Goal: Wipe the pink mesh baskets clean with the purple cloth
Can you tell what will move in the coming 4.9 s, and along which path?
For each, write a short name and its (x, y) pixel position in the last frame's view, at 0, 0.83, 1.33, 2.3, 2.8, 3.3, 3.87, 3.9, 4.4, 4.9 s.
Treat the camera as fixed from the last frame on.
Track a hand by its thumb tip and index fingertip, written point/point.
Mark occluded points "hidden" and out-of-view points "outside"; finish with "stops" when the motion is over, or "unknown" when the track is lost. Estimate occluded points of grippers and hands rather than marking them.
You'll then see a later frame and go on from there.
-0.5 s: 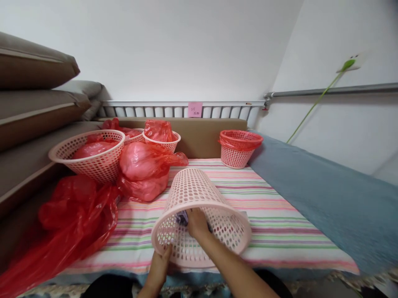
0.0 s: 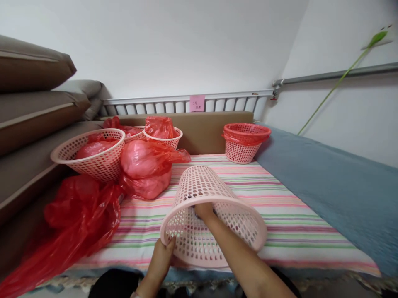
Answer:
empty pink mesh basket: (208, 214) (207, 216) (210, 214) (208, 217) (206, 214) (213, 217) (211, 220) (210, 220) (212, 218) (213, 222)
purple cloth: (194, 212) (188, 222) (189, 217) (194, 213) (197, 211) (189, 229) (187, 224) (188, 220) (197, 215) (187, 256)
left hand: (178, 233)/(176, 239) (174, 237)/(174, 244) (185, 244)/(184, 244) (177, 249)/(179, 243) (176, 250)/(180, 245) (178, 250)/(180, 248) (177, 247)/(177, 244) (177, 247)/(177, 244) (178, 245)/(177, 243) (178, 244)/(178, 252)
right hand: (196, 204)/(193, 196) (199, 227)/(193, 218) (198, 220)/(194, 209) unknown

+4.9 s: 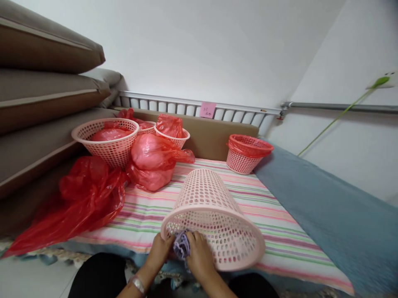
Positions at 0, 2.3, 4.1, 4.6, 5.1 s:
purple cloth: (182, 246) (184, 225) (184, 251) (187, 200) (183, 223)
left hand: (175, 232)/(174, 240) (176, 236)/(175, 238) (186, 236)/(182, 238) (172, 234)/(172, 236) (172, 234)/(172, 239)
right hand: (193, 253)/(186, 235) (193, 228)/(188, 217) (197, 262)/(188, 241) (186, 197)/(185, 192) (192, 226)/(187, 214)

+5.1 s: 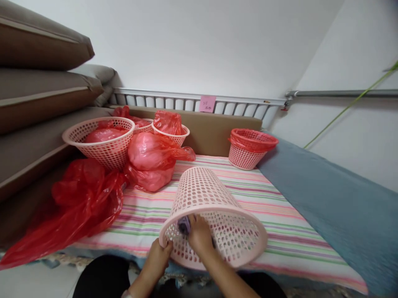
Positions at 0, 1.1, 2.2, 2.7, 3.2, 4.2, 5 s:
empty pink mesh basket: (208, 217) (213, 217) (216, 223) (216, 221) (217, 221) (216, 227) (215, 225)
purple cloth: (185, 225) hidden (197, 208) hidden hidden (194, 250) (200, 228)
left hand: (174, 238)/(173, 244) (181, 248)/(179, 252) (178, 246)/(179, 244) (177, 246)/(182, 241) (175, 247)/(179, 246) (178, 246)/(178, 242) (175, 246)/(176, 244)

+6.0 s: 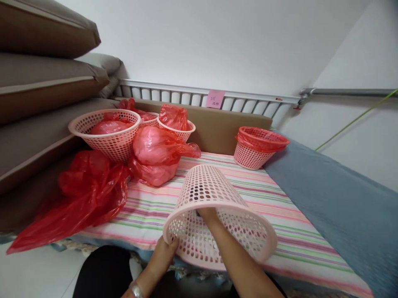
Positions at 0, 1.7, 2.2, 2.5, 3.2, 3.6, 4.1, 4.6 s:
empty pink mesh basket: (214, 215) (214, 221) (215, 224) (212, 224) (215, 222) (219, 224) (212, 220) (215, 224)
purple cloth: hidden (199, 206) (192, 239) (193, 236) (195, 231) (193, 237) (197, 212) (188, 239)
left hand: (179, 237)/(178, 234) (170, 237)/(172, 240) (170, 238)/(173, 241) (167, 240)/(169, 243) (189, 250)/(183, 241) (187, 247)/(184, 249) (178, 247)/(175, 249) (182, 244)/(182, 251)

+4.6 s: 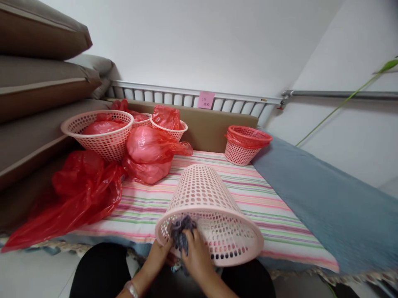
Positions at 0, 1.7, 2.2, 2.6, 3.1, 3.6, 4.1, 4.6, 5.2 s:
purple cloth: (182, 230) (194, 210) (193, 209) (186, 245) (196, 207) (193, 212) (186, 237) (195, 208) (195, 206)
left hand: (176, 234)/(176, 242) (176, 237)/(174, 239) (181, 240)/(179, 246) (178, 237)/(177, 246) (178, 236)/(176, 244) (182, 242)/(181, 250) (179, 237)/(178, 249) (180, 240)/(178, 247) (181, 241)/(178, 248)
right hand: (189, 249)/(183, 231) (191, 204)/(188, 196) (190, 197)/(189, 189) (195, 262)/(187, 241) (191, 199)/(190, 192) (192, 200)/(191, 192) (194, 258)/(187, 239) (193, 194)/(191, 190) (193, 197)/(191, 190)

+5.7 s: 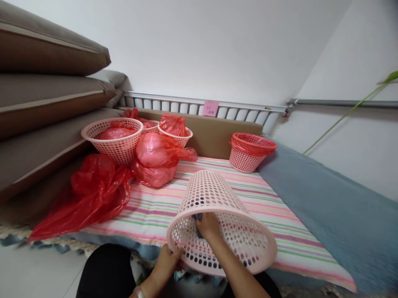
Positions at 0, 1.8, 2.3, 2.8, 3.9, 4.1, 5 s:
purple cloth: (198, 221) (194, 242) (192, 245) (190, 248) (199, 220) stops
right hand: (199, 219)/(202, 207) (195, 241)/(194, 234) unknown

